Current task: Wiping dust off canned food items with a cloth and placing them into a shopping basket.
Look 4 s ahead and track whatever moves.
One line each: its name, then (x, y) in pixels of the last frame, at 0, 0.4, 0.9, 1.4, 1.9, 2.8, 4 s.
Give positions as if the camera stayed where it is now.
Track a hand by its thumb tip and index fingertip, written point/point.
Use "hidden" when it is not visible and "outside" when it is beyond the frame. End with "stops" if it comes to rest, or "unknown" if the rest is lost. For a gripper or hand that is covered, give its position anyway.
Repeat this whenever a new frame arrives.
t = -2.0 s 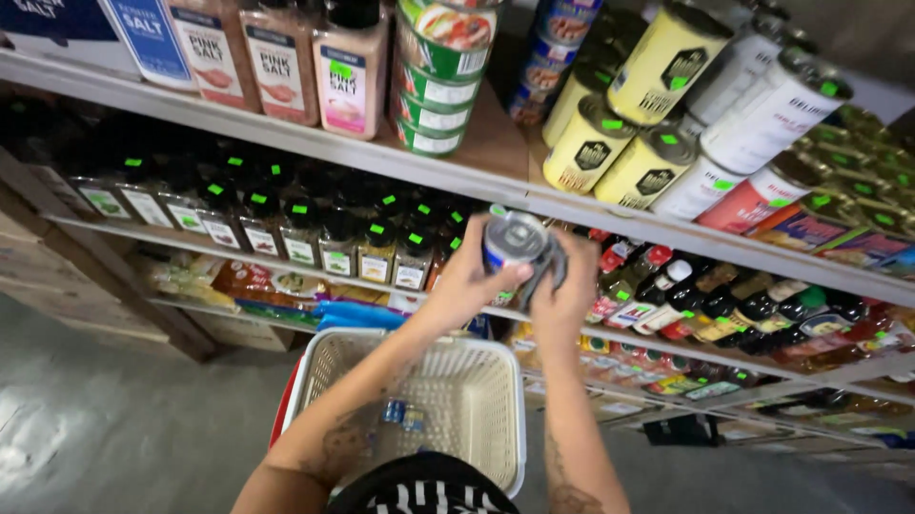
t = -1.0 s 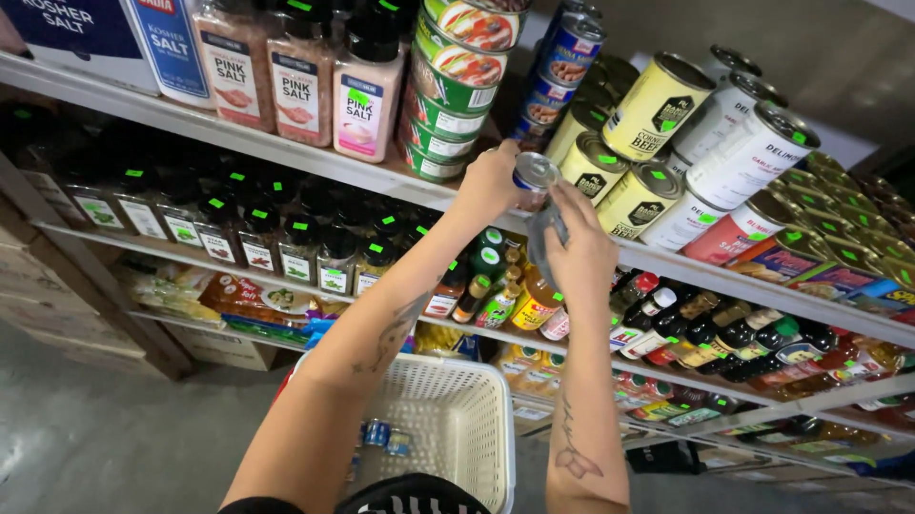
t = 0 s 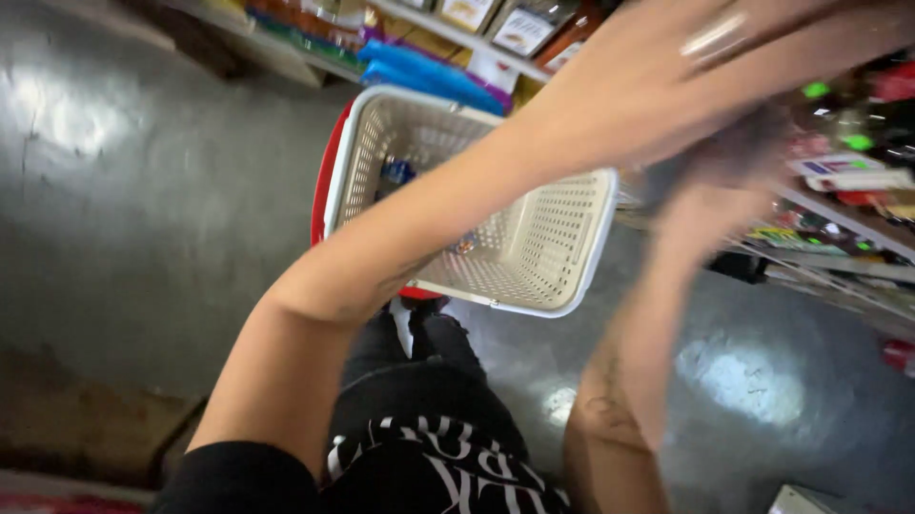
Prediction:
gray cloth: (715, 154) (489, 236) (477, 211) (525, 201) (540, 97) (607, 148) (698, 96)
blue Vienna sausage can: (460, 243) (460, 243) (473, 216) (495, 169) (520, 153) (644, 74) (687, 6)
right hand: (732, 131)/(769, 100) (486, 202)/(495, 197) (474, 183)/(470, 183) (526, 160)/(518, 166) (579, 68)/(593, 43) (642, 93)/(653, 71) (713, 62)/(750, 27)

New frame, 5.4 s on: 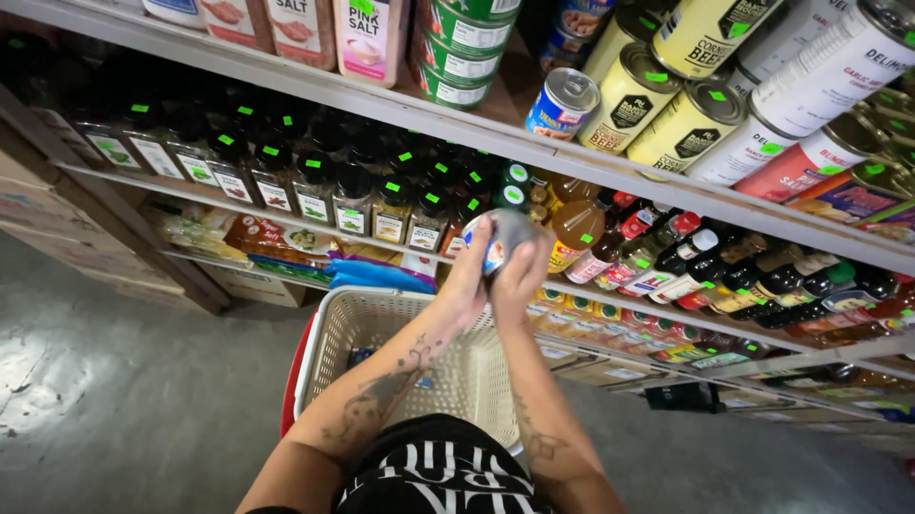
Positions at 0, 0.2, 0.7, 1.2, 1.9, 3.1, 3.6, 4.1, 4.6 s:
gray cloth: (515, 236) (537, 242) (477, 231) (473, 228) (478, 305) (495, 259) (483, 264) (507, 237) (480, 260)
left hand: (480, 221)/(510, 223) (499, 250)/(496, 228) (504, 272)/(494, 230) (496, 261)/(486, 222) (507, 263)/(484, 205) (494, 271)/(490, 220) (494, 258)/(482, 210) (493, 259)/(481, 209) (493, 256)/(489, 210)
right hand: (518, 240)/(516, 219) (561, 218)/(550, 205) (492, 216)/(489, 203) (495, 227)/(497, 205) (518, 249)/(497, 239) (499, 248)/(500, 243) (488, 260)/(488, 253) (505, 237)/(519, 227) (492, 253)/(499, 247)

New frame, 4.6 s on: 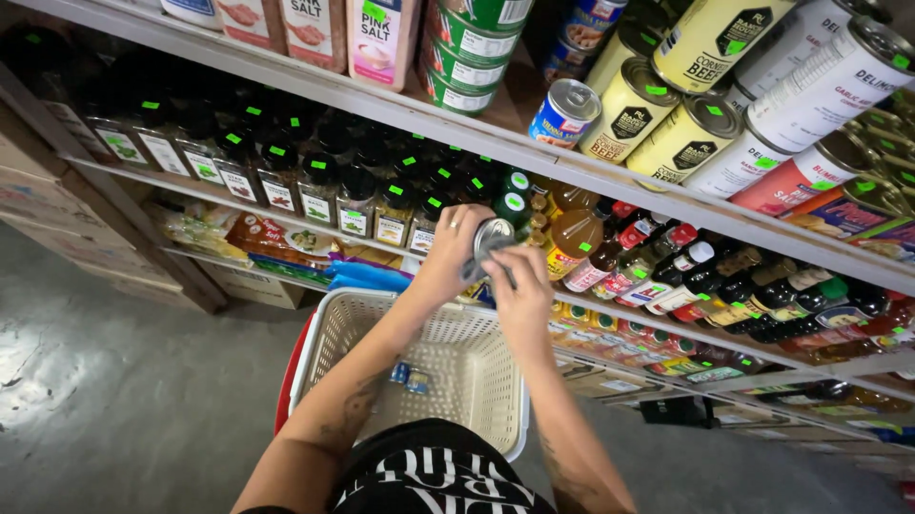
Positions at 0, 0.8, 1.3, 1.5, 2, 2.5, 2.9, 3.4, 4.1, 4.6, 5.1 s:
gray cloth: (483, 266) (502, 264) (522, 293) (545, 267) (542, 275) (592, 148) (566, 163) (558, 166) (551, 169) (552, 180) (547, 179)
blue Vienna sausage can: (565, 114) (565, 114) (565, 114) (565, 114) (565, 114) (565, 114) (565, 114) (567, 107) (558, 113) (562, 81) (559, 74)
blue Vienna sausage can: (492, 240) (480, 238) (506, 262) (500, 255) (515, 220) (623, 47) (596, 56) (591, 56) (584, 56) (584, 34) (584, 26)
left hand: (496, 262)/(493, 217) (498, 248)/(499, 232) (516, 288)/(507, 238) (517, 288)/(507, 233) (529, 261)/(514, 189) (603, 102)/(587, 18) (566, 92)/(571, 14) (579, 90)/(559, 40) (571, 104)/(540, 63) (567, 83)/(542, 49) (566, 79)/(536, 64)
right hand: (495, 259)/(502, 253) (524, 248)/(524, 217) (549, 265)/(528, 257) (576, 248)/(559, 235) (547, 244)/(563, 218) (616, 106)/(659, 63) (604, 132)/(619, 97) (592, 140)/(604, 102) (580, 138)/(582, 108) (558, 134)/(580, 77) (555, 132)/(580, 73)

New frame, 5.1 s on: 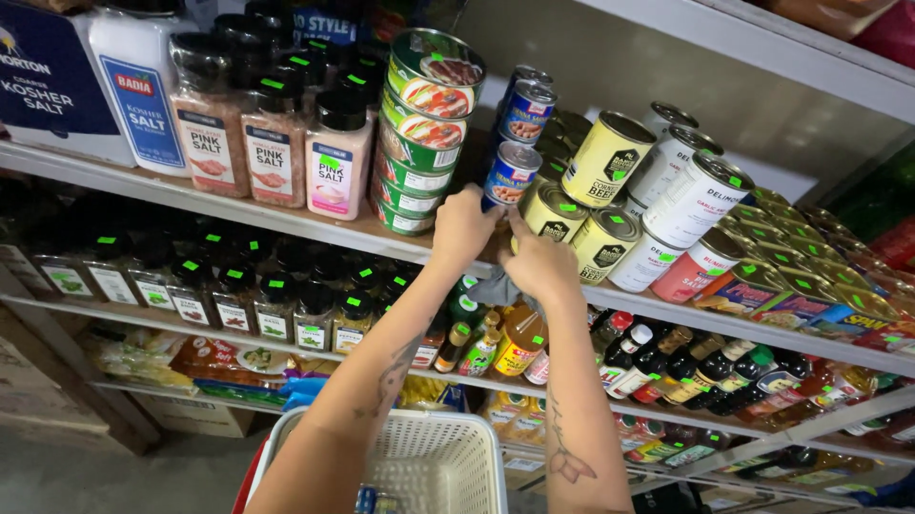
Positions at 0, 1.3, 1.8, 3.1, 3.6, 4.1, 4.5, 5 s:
gray cloth: (499, 290) (528, 308) (429, 469) (448, 423) (465, 371) (459, 408) (463, 382) (447, 395)
blue Vienna sausage can: (375, 501) (375, 501) (375, 501) (352, 399) (384, 388) (399, 404) (399, 414) (378, 390)
left hand: (503, 209)/(478, 199) (514, 245)/(519, 232) (359, 448)/(366, 432) (402, 457)/(385, 411) (443, 414)/(416, 358) (455, 402)/(433, 349) (457, 411)/(439, 354) (445, 393)/(423, 343)
right hand: (500, 251)/(514, 205) (543, 279)/(558, 276) (436, 429)/(430, 440) (454, 396)/(449, 389) (462, 357)/(475, 340) (453, 399)/(463, 394) (461, 392)/(463, 388) (457, 387)/(456, 385)

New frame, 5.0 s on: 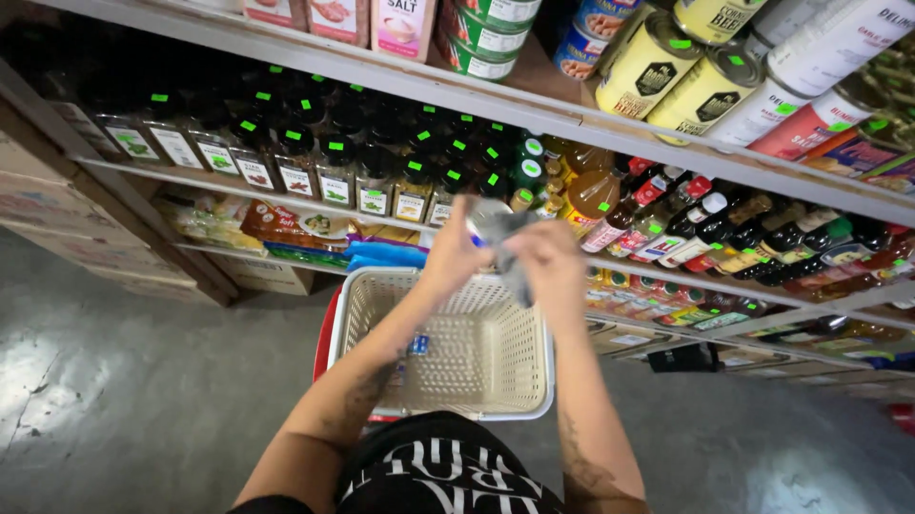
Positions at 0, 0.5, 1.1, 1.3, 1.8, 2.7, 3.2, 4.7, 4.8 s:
gray cloth: (509, 250) (534, 241) (538, 235) (546, 250) (554, 229) (554, 236) (629, 165) (597, 118) (596, 119)
blue Vienna sausage can: (485, 228) (512, 245) (533, 214) (545, 222) (550, 200) (534, 208) (646, 69) outside outside
left hand: (503, 249)/(483, 202) (512, 233)/(507, 214) (519, 203)/(528, 200) (542, 205)/(549, 197) (545, 192)/(533, 176) (538, 229)/(535, 179) (659, 116)/(637, 15) outside outside
right hand: (518, 243)/(518, 240) (544, 229)/(530, 223) (550, 234)/(560, 209) (573, 213)/(547, 209) (583, 207)/(562, 195) (550, 197)/(557, 191) (612, 138)/(671, 86) (594, 80)/outside (590, 83)/(627, 7)

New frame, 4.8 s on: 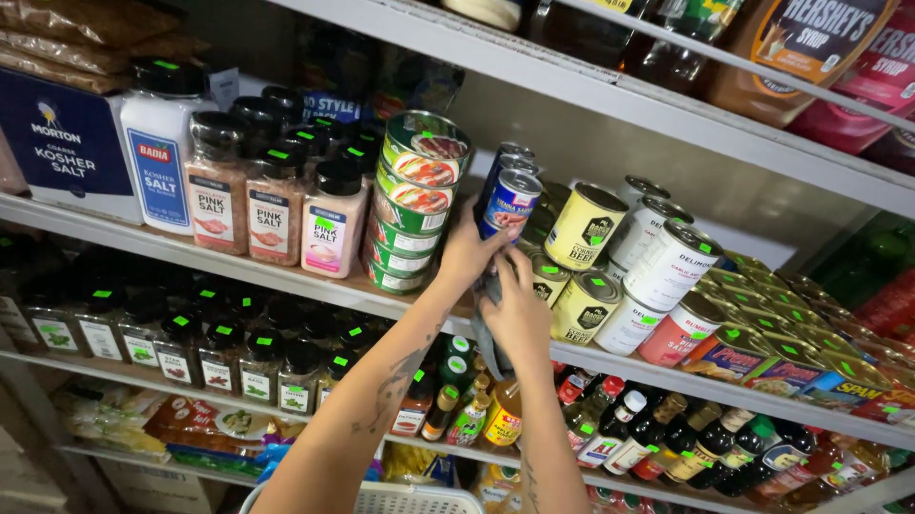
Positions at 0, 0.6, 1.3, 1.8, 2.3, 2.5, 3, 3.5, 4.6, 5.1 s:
gray cloth: (490, 328) (492, 335) (492, 336) (491, 335) (493, 336) (501, 334) outside outside (418, 444) (472, 465)
blue Vienna sausage can: outside outside outside outside outside outside outside outside (403, 438) (456, 434)
left hand: (515, 233)/(481, 194) (511, 251)/(491, 229) (511, 245)/(489, 224) (511, 244)/(487, 219) (516, 245)/(485, 214) (520, 270)/(507, 229) outside outside (425, 472)/(420, 420) (460, 453)/(455, 392)
right hand: (483, 303)/(500, 256) (481, 305)/(495, 273) (478, 301)/(492, 272) (478, 305)/(488, 273) (482, 305)/(492, 281) (506, 306)/(515, 286) outside outside (422, 446)/(426, 433) (477, 423)/(487, 422)

